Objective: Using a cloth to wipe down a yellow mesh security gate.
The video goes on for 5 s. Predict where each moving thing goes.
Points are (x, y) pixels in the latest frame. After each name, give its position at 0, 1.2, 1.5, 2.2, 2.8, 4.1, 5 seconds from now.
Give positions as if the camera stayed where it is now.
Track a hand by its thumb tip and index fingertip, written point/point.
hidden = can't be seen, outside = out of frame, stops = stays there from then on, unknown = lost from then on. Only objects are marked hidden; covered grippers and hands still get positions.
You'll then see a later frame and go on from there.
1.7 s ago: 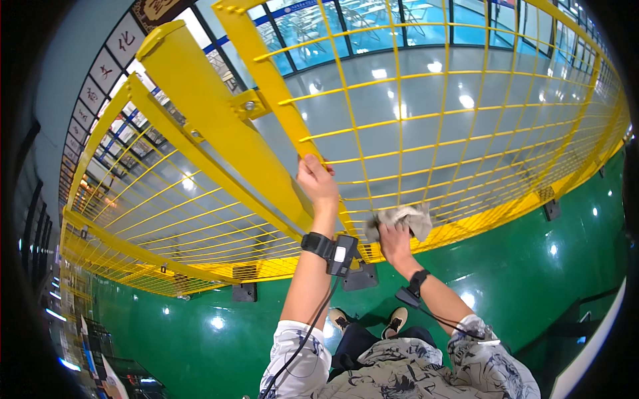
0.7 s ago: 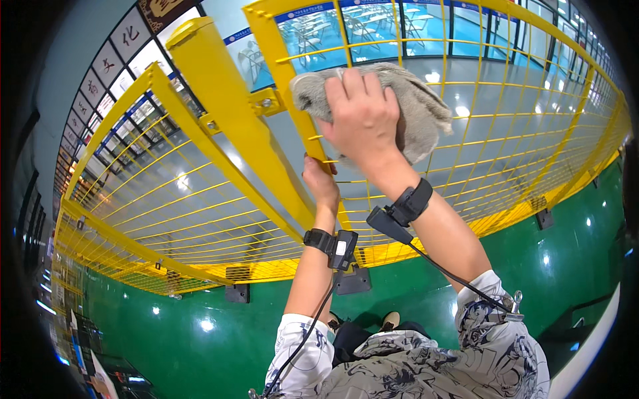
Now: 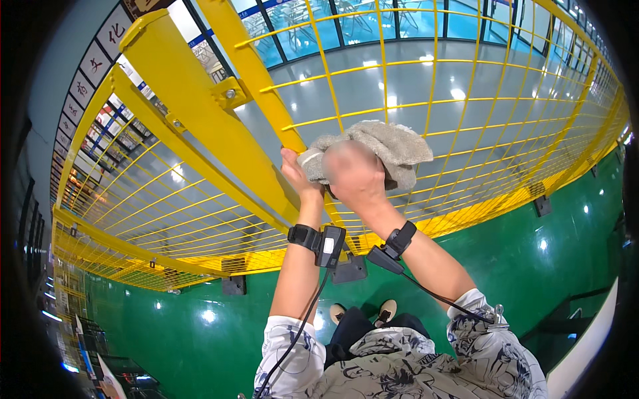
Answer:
grey cleaning cloth: (369, 153) (451, 66) (416, 175) (429, 176) (451, 39) (423, 190) (479, 43)
left hand: (277, 149)/(300, 151) (294, 152)/(315, 154) (268, 164)/(290, 162) (261, 170)/(282, 165) (291, 158)/(313, 160) (291, 161)/(311, 163) (279, 160)/(299, 163)
right hand: (337, 170)/(330, 151) (389, 76)/(408, 41) (391, 179)/(388, 169) (427, 176)/(447, 142) (416, 23)/outside (407, 208)/(416, 182) (443, 59)/(455, 28)

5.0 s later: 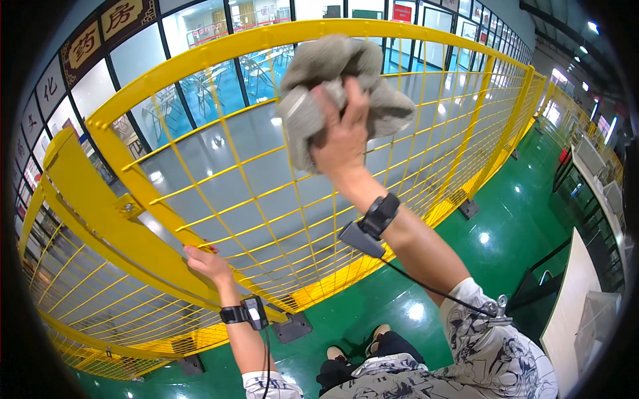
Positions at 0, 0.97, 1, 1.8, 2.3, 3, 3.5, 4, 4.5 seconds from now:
grey cleaning cloth: (339, 95) (338, 245) (338, 250) (392, 66) (371, 204) (421, 63) (396, 163) (371, 221) (391, 218)
left hand: (184, 244)/(203, 243) (157, 260)/(175, 256) (158, 259)/(176, 256) (301, 145)/(277, 118) (321, 94)/(311, 83) (311, 89)/(302, 89) (323, 107)/(311, 86) (326, 186)/(318, 161) (323, 178)/(308, 175)
right hand: (308, 121)/(310, 89) (332, 260)/(323, 247) (334, 265)/(325, 252) (357, 60)/(378, 25) (352, 224)/(348, 208) (411, 47)/(432, 31) (376, 189)/(379, 172) (353, 237)/(358, 222) (390, 216)/(396, 210)

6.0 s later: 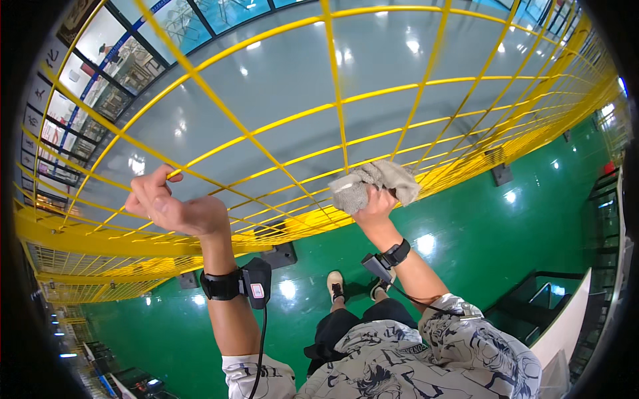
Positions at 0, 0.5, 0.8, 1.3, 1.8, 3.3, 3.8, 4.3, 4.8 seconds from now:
grey cleaning cloth: (374, 184) (373, 211) (446, 173) hidden outside (413, 147) (402, 173) hidden (539, 3)
left hand: (160, 190)/(175, 165) (157, 173)/(168, 167) (178, 144)/(175, 149) (185, 163)/(194, 151) (178, 166)/(186, 160) (185, 179)/(189, 164) (187, 169)/(192, 153) (198, 169)/(201, 151) (195, 172)/(198, 154)
right hand: (351, 189)/(358, 180) (370, 215)/(377, 200) (470, 141)/(451, 123) unknown

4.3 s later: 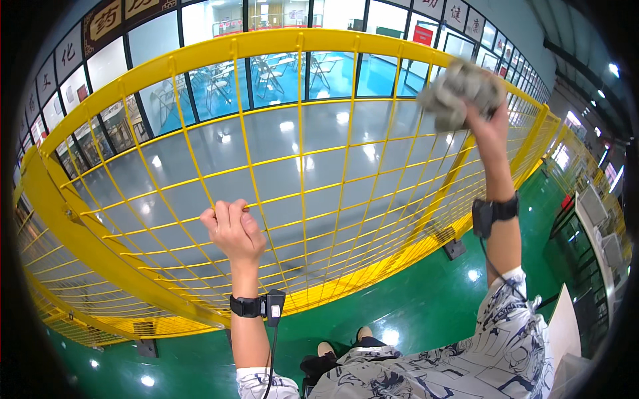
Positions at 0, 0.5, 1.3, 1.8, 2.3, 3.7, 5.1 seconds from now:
grey cleaning cloth: (461, 94) (444, 110) (375, 250) (397, 269) (455, 84) (494, 82) (406, 271)
left hand: (247, 211)/(245, 202) (245, 212)/(242, 203) (225, 215)/(214, 206) (234, 214)/(227, 205) (234, 216)/(229, 206) (358, 182)/(347, 160) (354, 175)/(345, 173)
right hand: (460, 104)/(474, 74) (433, 114)/(458, 98) (363, 257)/(383, 245) (394, 273)/(403, 252) (457, 91)/(480, 73) (482, 86)/(505, 74) (402, 269)/(404, 256)

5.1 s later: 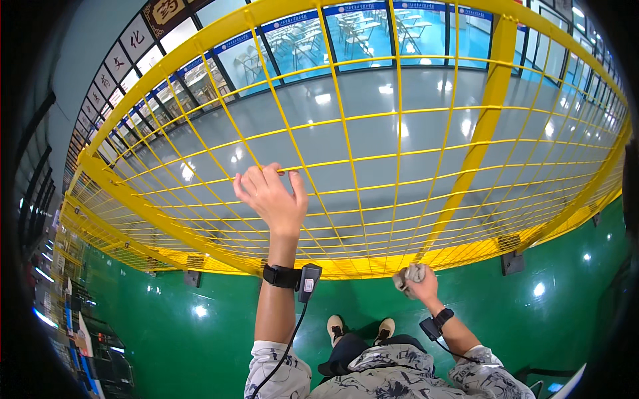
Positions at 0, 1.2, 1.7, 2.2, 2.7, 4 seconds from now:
grey cleaning cloth: (409, 278) (444, 217) (415, 254) (543, 149) (491, 102) (481, 214)
left hand: (291, 168)/(278, 165) (286, 174)/(271, 167) (254, 170)/(243, 169) (251, 170)/(246, 173) (261, 172)/(257, 169) (286, 182)/(257, 166)
right hand: (404, 275)/(415, 260) (428, 225)/(452, 206) (413, 262)/(426, 245) (531, 167)/(563, 140) (471, 118)/(507, 88) (481, 225)/(499, 200)

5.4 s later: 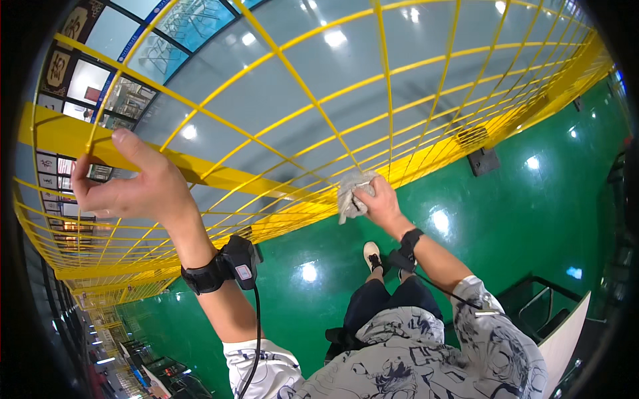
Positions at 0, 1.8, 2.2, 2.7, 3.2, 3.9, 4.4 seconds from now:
grey cleaning cloth: (354, 194) (367, 156) (375, 176) (459, 175) hidden (410, 119) (403, 166)
left hand: (123, 121)/(85, 160) (223, 156)/(180, 164) (220, 155)/(175, 170) (214, 163)/(175, 176) (221, 150)/(188, 164) (222, 150)/(188, 163) (217, 154)/(184, 169)
right hand: (361, 199)/(354, 189) (369, 167)/(368, 149) (380, 186)/(380, 168) (456, 184)/(471, 163) unknown

